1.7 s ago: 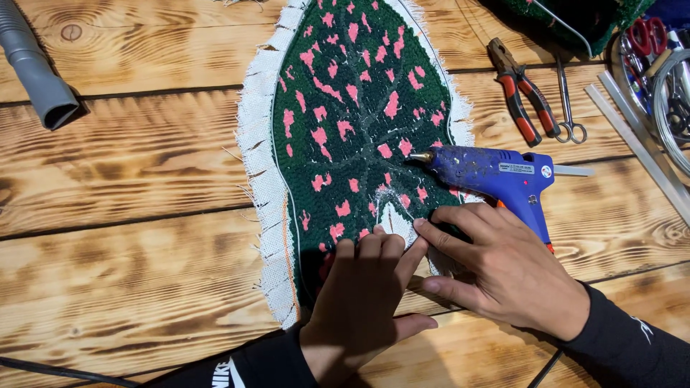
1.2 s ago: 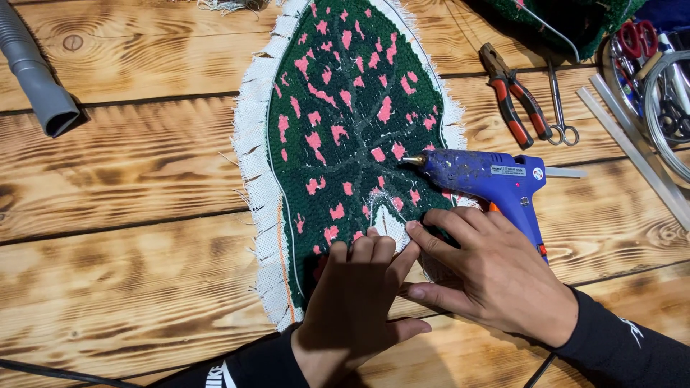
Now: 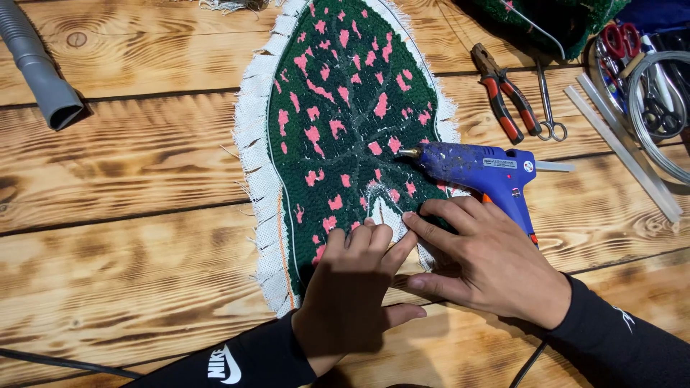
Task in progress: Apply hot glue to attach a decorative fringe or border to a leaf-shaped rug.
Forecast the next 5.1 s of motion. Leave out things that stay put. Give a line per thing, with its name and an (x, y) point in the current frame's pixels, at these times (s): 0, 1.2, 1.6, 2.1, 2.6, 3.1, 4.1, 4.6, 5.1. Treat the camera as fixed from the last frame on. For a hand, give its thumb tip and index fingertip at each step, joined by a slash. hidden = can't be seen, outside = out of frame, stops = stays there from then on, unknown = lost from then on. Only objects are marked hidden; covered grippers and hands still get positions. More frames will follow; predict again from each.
left hand: (421, 320)/(406, 231) (426, 318)/(407, 227) (427, 322)/(396, 240) (428, 319)/(391, 248) (428, 319)/(389, 251) (427, 316)/(390, 246) (429, 314)/(396, 238) (432, 318)/(411, 227) (429, 316)/(412, 225)
right hand: (411, 288)/(408, 218) (425, 239)/(425, 221) (415, 245)/(395, 225) (414, 243)/(401, 225) (398, 234)/(400, 229) (399, 231)/(414, 230) (409, 236)/(426, 215) (417, 212)/(427, 206) (420, 211)/(428, 206)

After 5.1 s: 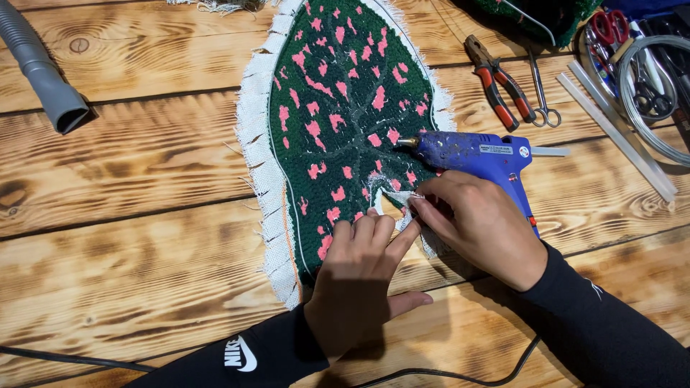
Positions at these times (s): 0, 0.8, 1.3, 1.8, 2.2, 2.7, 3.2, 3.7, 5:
blue hot glue gun: (484, 160) (484, 160) (484, 160) (484, 160) (484, 160) (482, 166) (530, 176) (518, 203) (515, 207)
right hand: (415, 204)/(423, 199) (417, 201)/(429, 196) (415, 211)/(421, 202) (446, 221)/(449, 203) (464, 208)/(467, 192) (503, 212)/(519, 182) (540, 228)/(504, 197) (526, 225)/(504, 230) (519, 234)/(511, 239)

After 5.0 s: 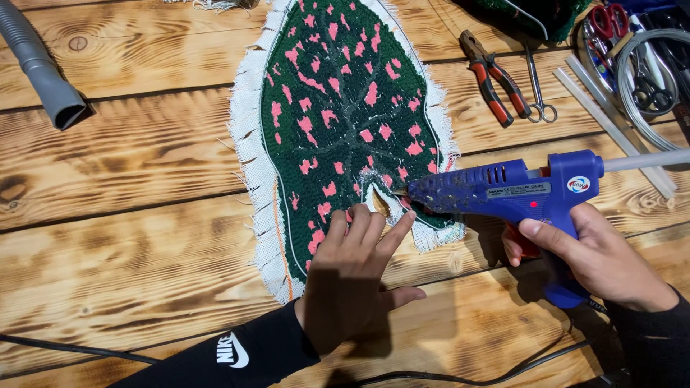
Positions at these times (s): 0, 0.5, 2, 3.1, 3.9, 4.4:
blue hot glue gun: (520, 198) (523, 202) (524, 201) (523, 209) (526, 176) (499, 169)
right hand: (523, 226)/(515, 231) (529, 231)/(525, 238) (528, 234)/(512, 220) (531, 246)/(512, 230) (546, 195)/(508, 198) (527, 171)/(490, 188)

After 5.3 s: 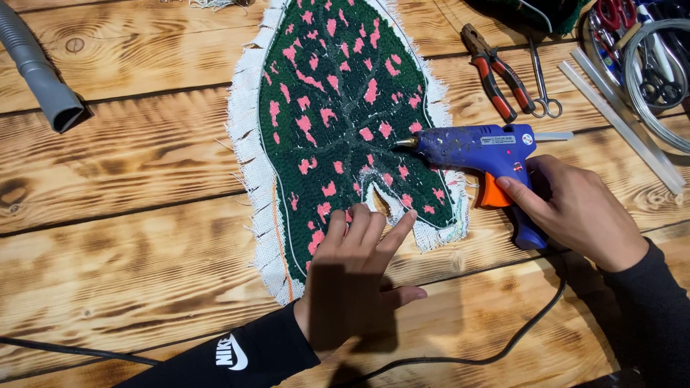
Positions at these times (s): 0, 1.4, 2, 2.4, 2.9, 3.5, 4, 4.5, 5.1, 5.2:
left hand: (425, 297)/(406, 208) (424, 302)/(402, 216) (425, 304)/(407, 212) (428, 305)/(404, 218) (428, 302)/(400, 222) (425, 307)/(408, 217) (427, 304)/(404, 224) (426, 304)/(409, 215) stops
right hand: (506, 184)/(532, 180) (426, 222)/(402, 190) (422, 224)/(413, 185) (420, 237)/(401, 192) (413, 236)/(404, 192) (427, 234)/(409, 191) (419, 232)/(406, 186) (416, 200)/(441, 178) (408, 193)/(427, 172) (407, 196)/(428, 172)

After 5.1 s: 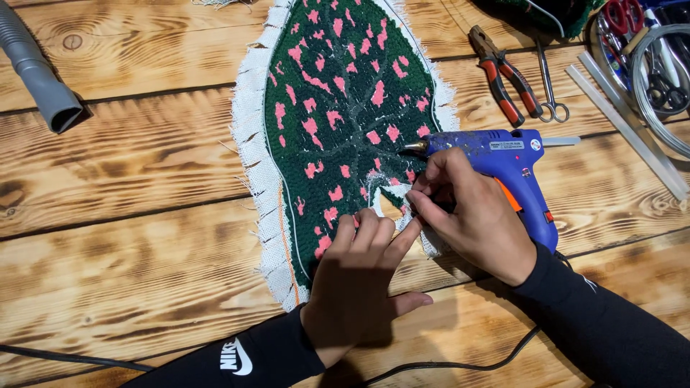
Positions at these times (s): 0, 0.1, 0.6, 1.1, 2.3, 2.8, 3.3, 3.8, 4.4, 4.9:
left hand: (428, 306)/(411, 217) (428, 306)/(410, 217) (429, 305)/(412, 218) (430, 307)/(406, 225) (429, 307)/(405, 220) (427, 307)/(402, 223) (428, 309)/(401, 227) (427, 308)/(396, 229) (428, 310)/(404, 227) (427, 308)/(413, 213)
right hand: (410, 198)/(430, 177) (410, 200)/(430, 177) (415, 190)/(429, 170) (424, 228)/(408, 191) (417, 227)/(408, 190) (414, 233)/(400, 190) (414, 236)/(395, 192) (412, 241)/(392, 192) (414, 238)/(402, 191) (430, 213)/(422, 188)

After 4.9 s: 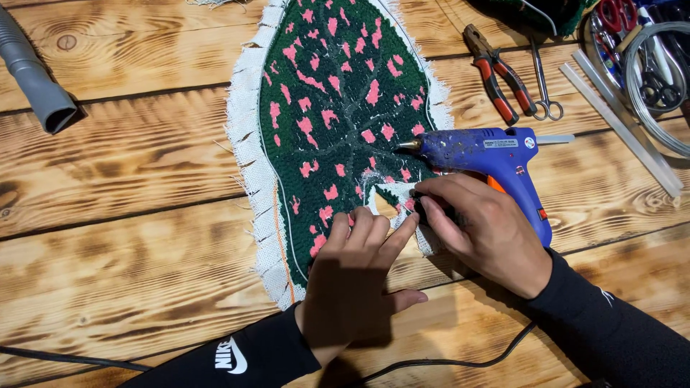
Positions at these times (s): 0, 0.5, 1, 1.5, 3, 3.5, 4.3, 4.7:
right hand: (427, 211)/(418, 185) (406, 196)/(412, 192) (403, 187)/(413, 186) (399, 184)/(419, 186) (395, 182)/(416, 189) (397, 182)/(417, 188) (407, 190)/(417, 188) (414, 218)/(402, 189)

